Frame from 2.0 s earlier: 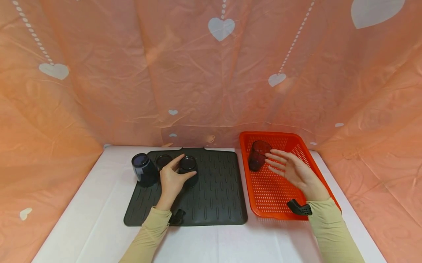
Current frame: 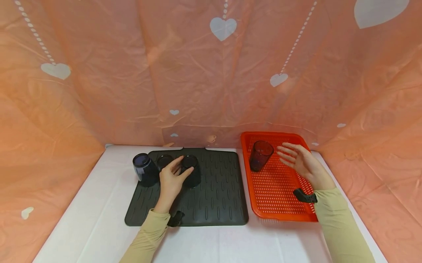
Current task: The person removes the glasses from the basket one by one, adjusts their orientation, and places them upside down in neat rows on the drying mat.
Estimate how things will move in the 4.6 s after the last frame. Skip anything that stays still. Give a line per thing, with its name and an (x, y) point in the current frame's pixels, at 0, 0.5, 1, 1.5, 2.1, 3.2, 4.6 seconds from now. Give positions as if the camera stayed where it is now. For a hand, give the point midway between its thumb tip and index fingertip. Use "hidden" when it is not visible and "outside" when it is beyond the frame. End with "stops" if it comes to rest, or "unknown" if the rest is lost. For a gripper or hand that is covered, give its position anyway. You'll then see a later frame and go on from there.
right hand: (284, 144) (281, 138) (274, 138) (268, 139) (264, 144) (260, 148) (264, 150)

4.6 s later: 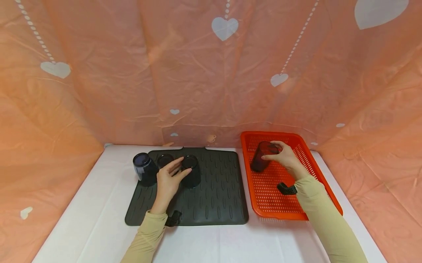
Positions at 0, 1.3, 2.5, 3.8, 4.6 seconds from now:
dark purple-tinted glass: (263, 156) (272, 148) (260, 147) (238, 152) (235, 153)
right hand: (264, 149) (276, 141) (267, 140) (247, 145) (248, 146)

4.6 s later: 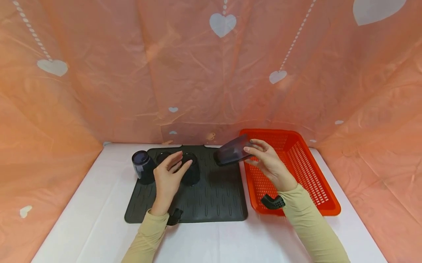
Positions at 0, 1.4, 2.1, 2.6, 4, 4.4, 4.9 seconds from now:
dark purple-tinted glass: (233, 150) (228, 150) (226, 153) (223, 155) (216, 159) stops
left hand: (184, 157) (211, 155) (215, 158) (211, 156) (203, 156) (203, 156) (207, 158)
right hand: (246, 144) (242, 144) (239, 147) (237, 150) (248, 151) (254, 150) (258, 150)

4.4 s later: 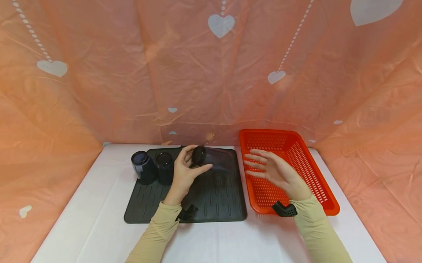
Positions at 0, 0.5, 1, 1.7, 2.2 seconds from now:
dark purple-tinted glass: (212, 159) (213, 161) (213, 165) (214, 169) (213, 170)
left hand: (202, 156) (207, 157) (210, 160) (214, 163) (214, 163)

